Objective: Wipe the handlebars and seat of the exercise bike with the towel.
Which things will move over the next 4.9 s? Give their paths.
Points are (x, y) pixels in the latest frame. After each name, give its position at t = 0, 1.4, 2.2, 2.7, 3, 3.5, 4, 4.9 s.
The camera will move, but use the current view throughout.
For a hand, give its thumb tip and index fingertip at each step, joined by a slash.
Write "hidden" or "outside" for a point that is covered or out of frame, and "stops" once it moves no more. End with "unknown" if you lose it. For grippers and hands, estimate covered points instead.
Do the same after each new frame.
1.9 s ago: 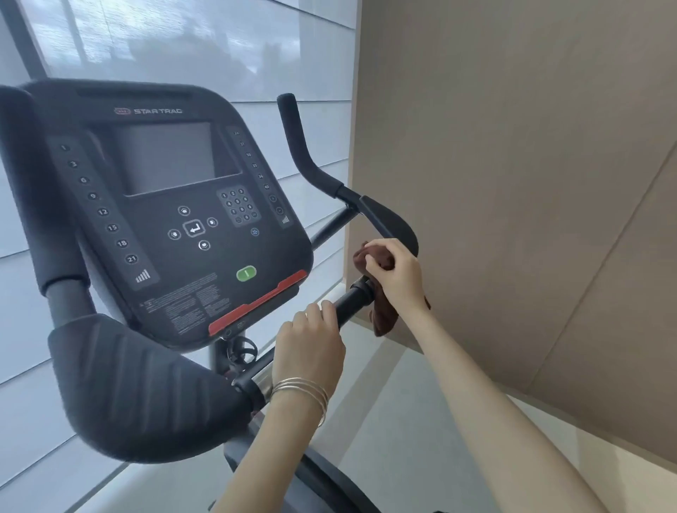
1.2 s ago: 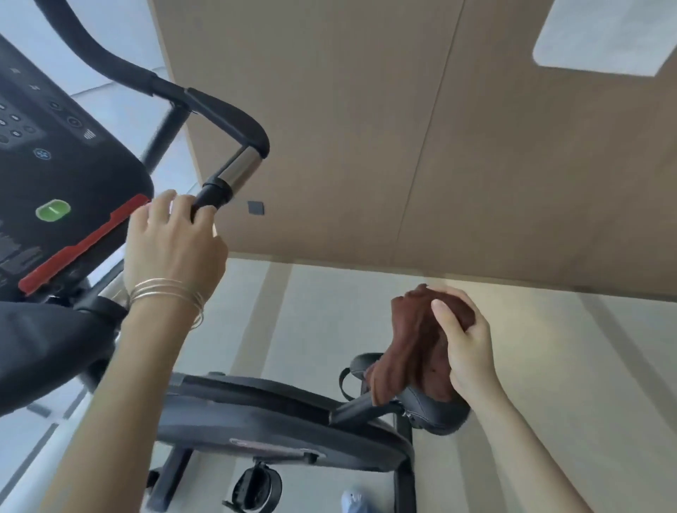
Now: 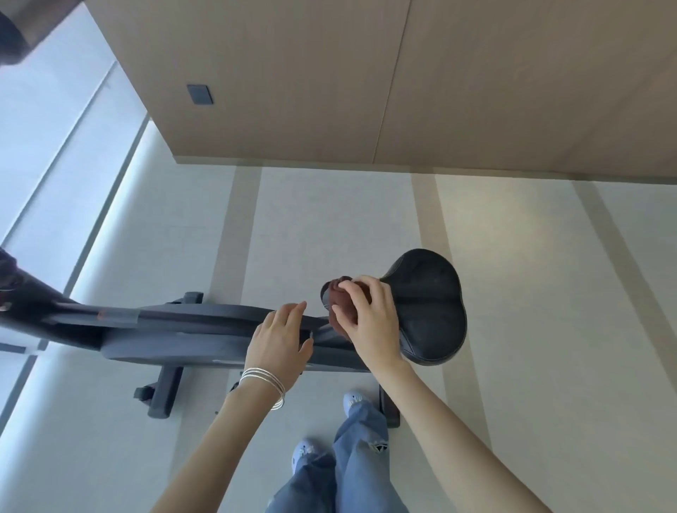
brown towel: (344, 304) (409, 347) (436, 345) (439, 339) (436, 348) (422, 344) (423, 346) (428, 287)
left hand: (311, 332)/(302, 297) (342, 310)/(340, 277) (354, 309)/(355, 277) (369, 310)/(361, 272) (370, 310)/(362, 276) stops
right hand: (337, 306)/(343, 286) (423, 324)/(421, 301) (470, 320)/(476, 292) (436, 322)/(444, 296) (437, 343)/(427, 325) (417, 344)/(409, 334) (426, 339)/(415, 332) (419, 263)/(415, 247)

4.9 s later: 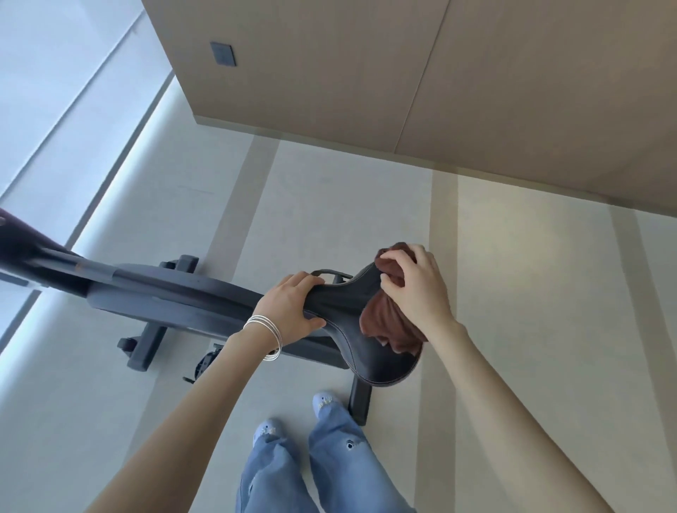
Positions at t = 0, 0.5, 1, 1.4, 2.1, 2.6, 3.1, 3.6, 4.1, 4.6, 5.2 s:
brown towel: (390, 303) (392, 324) (379, 334) (350, 304) (318, 324) (370, 349) (370, 293) (397, 318) (385, 303) (350, 335) (367, 355)
left hand: (324, 317)/(323, 281) (326, 321)/(322, 280) (326, 319)/(311, 266) (324, 318)/(293, 274) (283, 335)/(248, 288) (292, 328)/(270, 281) (326, 318)/(315, 273) stops
right hand: (385, 276)/(385, 257) (381, 304)/(379, 287) (366, 316)/(362, 300) (326, 277)/(330, 270) (298, 306)/(294, 296) (361, 335)/(351, 323) (361, 265)/(358, 253) (396, 283)/(394, 270) (388, 277)/(389, 262) (343, 309)/(343, 294) (370, 337)/(371, 321)

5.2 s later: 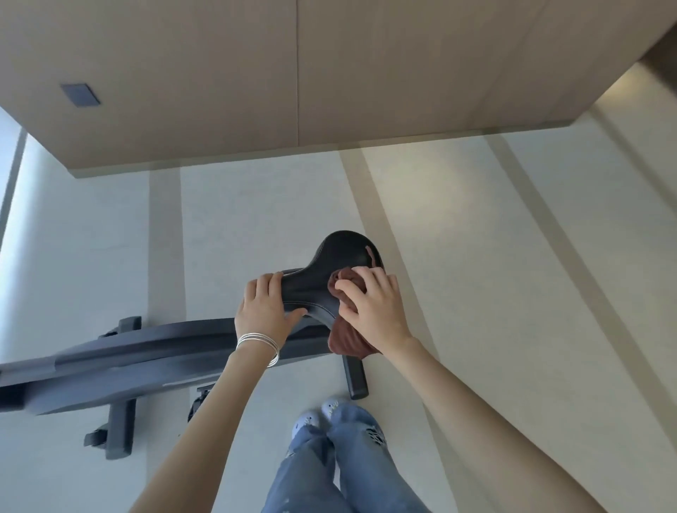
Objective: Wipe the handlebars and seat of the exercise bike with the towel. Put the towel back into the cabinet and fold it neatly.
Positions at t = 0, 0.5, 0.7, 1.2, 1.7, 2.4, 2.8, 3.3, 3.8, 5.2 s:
brown towel: (350, 315) (386, 329) (444, 357) (524, 398) outside outside outside outside outside outside
left hand: (303, 306)/(277, 271) (297, 307)/(278, 271) (303, 302)/(291, 269) (460, 352)/(476, 321) (628, 423)/(642, 390) outside outside outside outside outside
right hand: (347, 300)/(342, 287) (388, 314)/(386, 299) (446, 329)/(449, 318) (540, 381)/(542, 370) outside outside outside outside outside outside

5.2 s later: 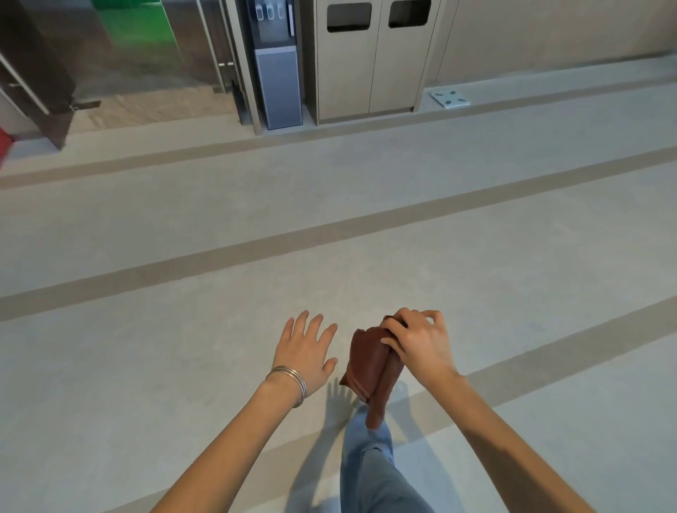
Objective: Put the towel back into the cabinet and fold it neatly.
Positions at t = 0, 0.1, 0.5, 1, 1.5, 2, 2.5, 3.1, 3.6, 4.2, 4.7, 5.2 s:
brown towel: (373, 366) (381, 329) (406, 227) (410, 187) (406, 112) (430, 75) (447, 63) (427, 21) (429, 20) outside outside outside
left hand: (337, 352)/(334, 317) (346, 322)/(344, 290) (377, 241)/(372, 218) (382, 183)/(378, 166) (376, 125)/(376, 111) (404, 88)/(402, 76) (422, 66)/(419, 56) (409, 26)/(407, 17) (411, 22)/(409, 15) (420, 5)/outside outside outside
right hand: (389, 344)/(392, 333) (393, 312)/(396, 302) (417, 236)/(416, 222) (415, 171)/(414, 165) (414, 110)/(413, 95) (434, 73)/(433, 58) (450, 56)/(447, 47) (431, 21)/(428, 12) (431, 9)/(429, 2) outside outside outside

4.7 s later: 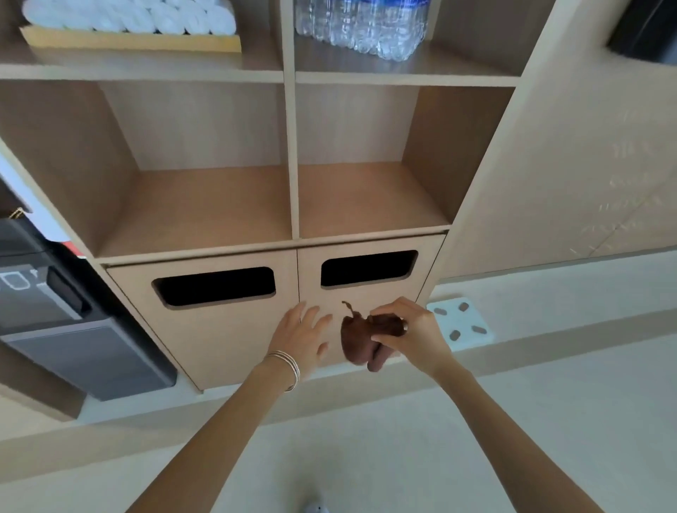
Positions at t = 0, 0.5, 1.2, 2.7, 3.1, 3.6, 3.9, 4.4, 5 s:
brown towel: (368, 338) (390, 306) (399, 211) (373, 206) (374, 212) (394, 207) (394, 209) (363, 202) (365, 202)
left hand: (326, 338)/(329, 307) (355, 286)/(354, 262) (377, 228)/(368, 210) (351, 218)/(353, 203) (343, 211)/(345, 203) (372, 211)/(376, 203) (378, 221)/(382, 210) (361, 219)/(358, 211) (375, 229)/(372, 216)
right hand: (377, 339)/(373, 318) (394, 277)/(391, 259) (401, 189)/(403, 170) (382, 207)/(377, 208) (362, 198)/(360, 193) (437, 192)/(432, 184) (411, 213)/(404, 207) (395, 212)/(374, 207) (410, 218)/(399, 208)

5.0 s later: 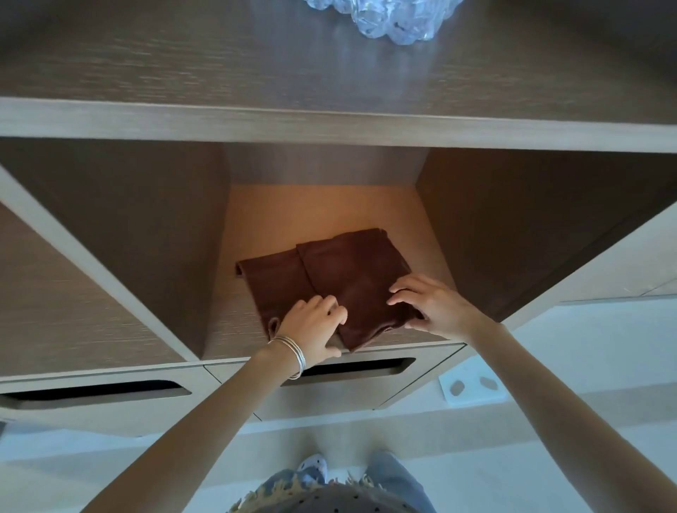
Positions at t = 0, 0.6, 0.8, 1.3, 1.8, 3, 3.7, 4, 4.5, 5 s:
brown towel: (333, 288) (332, 296) (334, 296) (342, 314) (361, 359) (333, 295) (337, 294) (324, 293) (313, 292) (291, 285)
left hand: (341, 346)/(340, 317) (311, 371)/(312, 336) (315, 390)/(335, 353) (328, 348)/(316, 355) (318, 280)/(309, 287) (307, 343)/(308, 338) (318, 316)/(315, 271) (296, 265)/(309, 247) (293, 322)/(318, 311) (332, 338)/(331, 318)
right hand: (406, 327)/(391, 303) (393, 350)/(385, 330) (407, 358)/(396, 333) (417, 337)/(405, 337) (408, 266)/(403, 273) (391, 350)/(377, 343) (394, 320)/(389, 311) (394, 312)/(381, 303) (375, 334)/(365, 332) (375, 268)/(352, 255)

